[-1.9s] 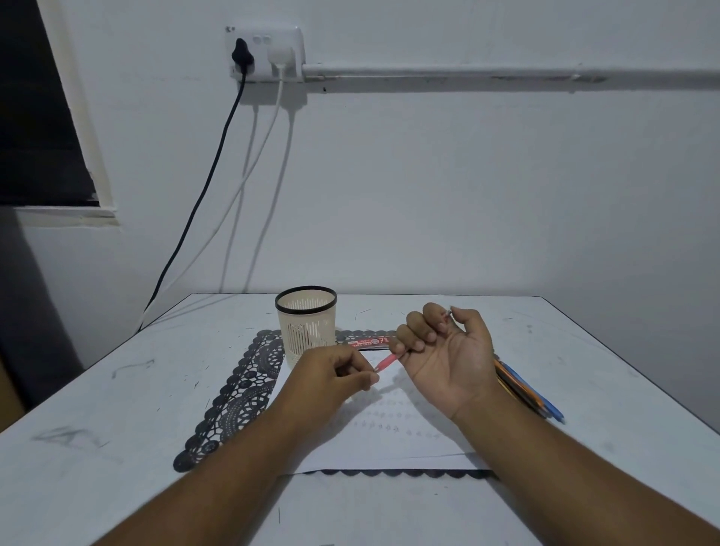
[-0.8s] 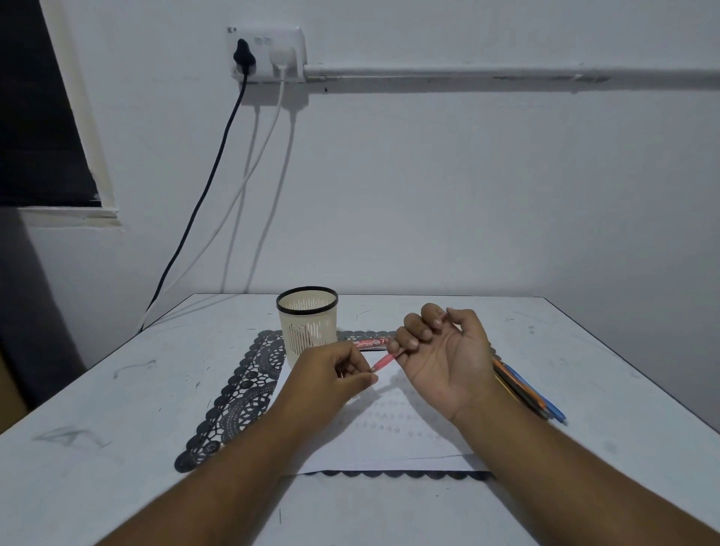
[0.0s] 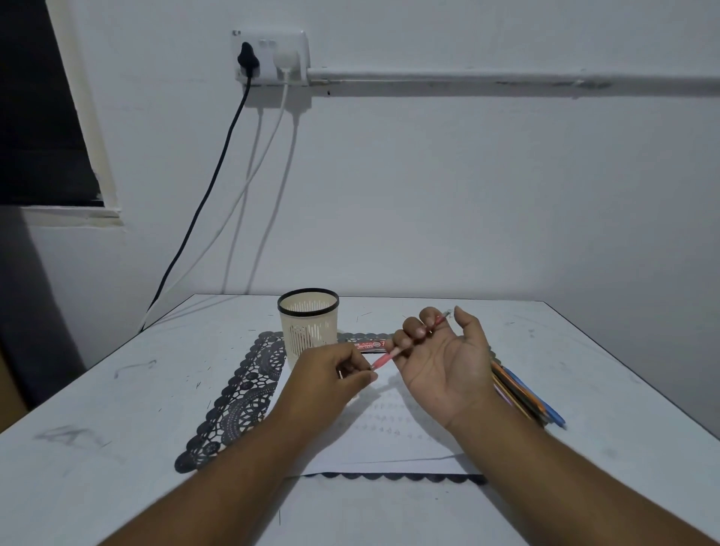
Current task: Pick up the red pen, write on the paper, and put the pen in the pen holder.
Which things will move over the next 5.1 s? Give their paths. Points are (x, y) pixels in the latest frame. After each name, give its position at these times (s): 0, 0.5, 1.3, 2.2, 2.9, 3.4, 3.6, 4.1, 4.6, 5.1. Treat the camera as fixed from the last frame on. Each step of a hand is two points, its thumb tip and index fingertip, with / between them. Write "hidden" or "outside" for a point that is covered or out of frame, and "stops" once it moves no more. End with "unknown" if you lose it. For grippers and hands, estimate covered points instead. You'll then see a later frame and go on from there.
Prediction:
right hand: (446, 306)/(430, 327) (450, 311)/(446, 333) stops

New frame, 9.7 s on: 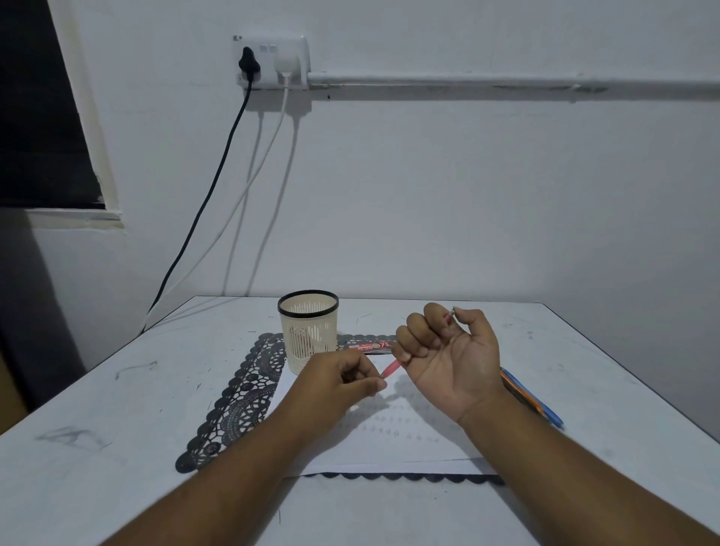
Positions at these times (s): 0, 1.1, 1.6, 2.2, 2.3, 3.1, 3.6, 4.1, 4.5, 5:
red pen: (416, 344) (419, 346) (423, 345) (420, 346) (422, 345) (415, 334) (374, 386) (361, 392) stops
left hand: (383, 382)/(377, 387) (385, 385)/(381, 388) (381, 383)/(385, 380) (381, 382)/(383, 381) (380, 381)/(384, 381) (349, 363)/(350, 377) (324, 402)/(329, 395) stops
right hand: (447, 312)/(446, 337) (450, 310)/(446, 336) (452, 314)/(453, 334) (451, 314)/(452, 334) (452, 314)/(451, 335) (402, 328)/(385, 340) (346, 422)/(345, 418) (338, 431)/(339, 425) stops

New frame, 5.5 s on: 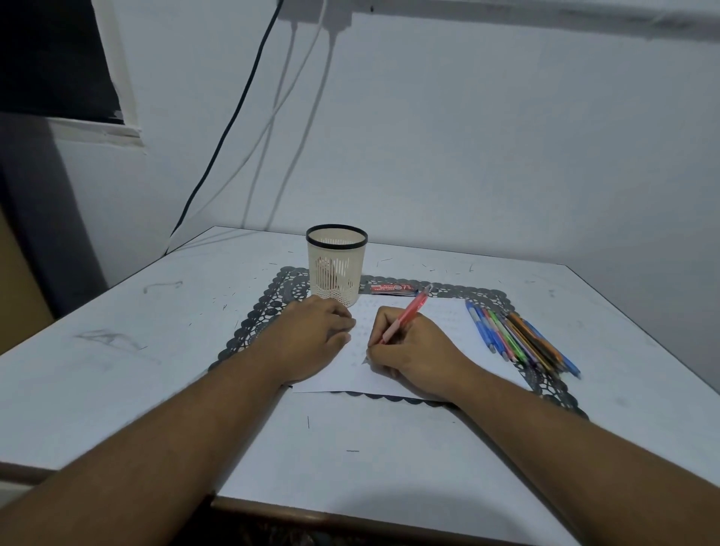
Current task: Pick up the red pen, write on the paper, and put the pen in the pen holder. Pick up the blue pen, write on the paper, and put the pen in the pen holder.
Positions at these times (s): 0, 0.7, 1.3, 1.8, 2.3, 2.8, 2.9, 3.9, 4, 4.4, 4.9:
red pen: (399, 323) (398, 326) (404, 325) (403, 326) (445, 303) (436, 303) (436, 299) (348, 230) (346, 244) (345, 254) (345, 254)
left hand: (347, 332)/(355, 327) (348, 330)/(356, 324) (349, 332)/(356, 327) (348, 332)/(356, 326) (350, 329)/(355, 329) (358, 271)/(298, 229) (366, 288)/(297, 236) (351, 298)/(327, 256) (351, 296)/(326, 256) (356, 294)/(303, 239) (385, 316)/(361, 327)
right hand: (372, 355)/(377, 353) (374, 360)/(379, 357) (379, 357)/(385, 355) (378, 358)/(383, 355) (408, 326)/(411, 324) (417, 308)/(428, 293) (428, 296)/(427, 292) (347, 204)/(342, 195) (346, 211)/(340, 204) (375, 230)/(375, 208) (399, 318)/(404, 326)

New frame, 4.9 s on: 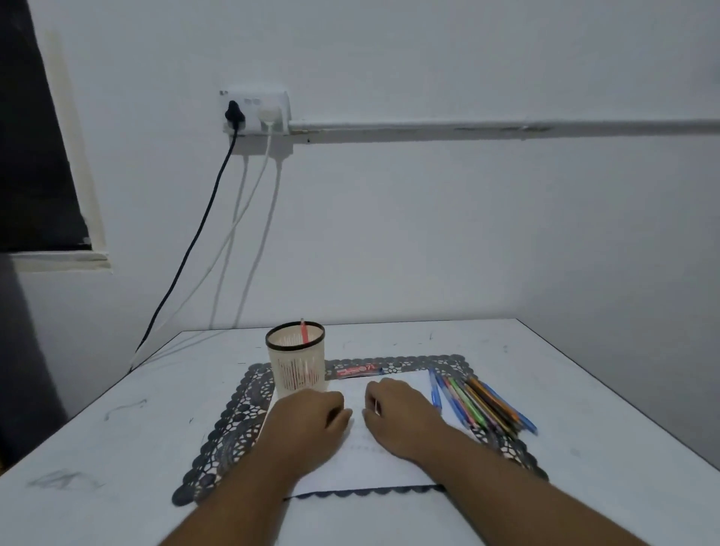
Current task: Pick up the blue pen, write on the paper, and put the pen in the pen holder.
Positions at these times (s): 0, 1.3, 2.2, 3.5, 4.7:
blue pen: (435, 393) (423, 388) (359, 408) (339, 406) (339, 408)
left hand: (349, 404)/(328, 419) (344, 410)/(322, 426) (358, 405)/(357, 404) (348, 401)/(348, 401) (347, 405)/(348, 408)
right hand: (364, 403)/(370, 410) (427, 385)/(439, 397) (367, 390)/(378, 418) (392, 400)/(386, 401) (379, 406)/(375, 410)

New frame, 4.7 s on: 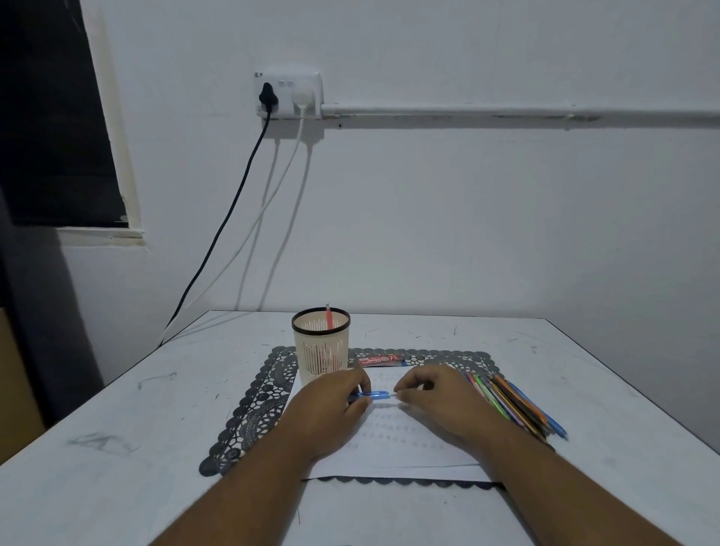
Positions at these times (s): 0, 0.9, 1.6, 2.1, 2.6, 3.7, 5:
blue pen: (362, 395) (359, 394) (371, 411) stops
small red lead refill case: (379, 360) (379, 360) (379, 360) (379, 360) (374, 347) (376, 374) (380, 360)
left hand: (369, 393)/(370, 396) (361, 394)/(368, 395) (376, 406)/(382, 401) (378, 405)/(380, 396) (377, 399)/(381, 391) (369, 385)/(374, 380) (369, 366)/(377, 352)
right hand: (402, 397)/(397, 400) (424, 384)/(424, 392) (418, 395)/(412, 401) (403, 351)/(395, 344) (392, 348)/(387, 351) (393, 375)/(392, 366) (395, 378)/(389, 377)

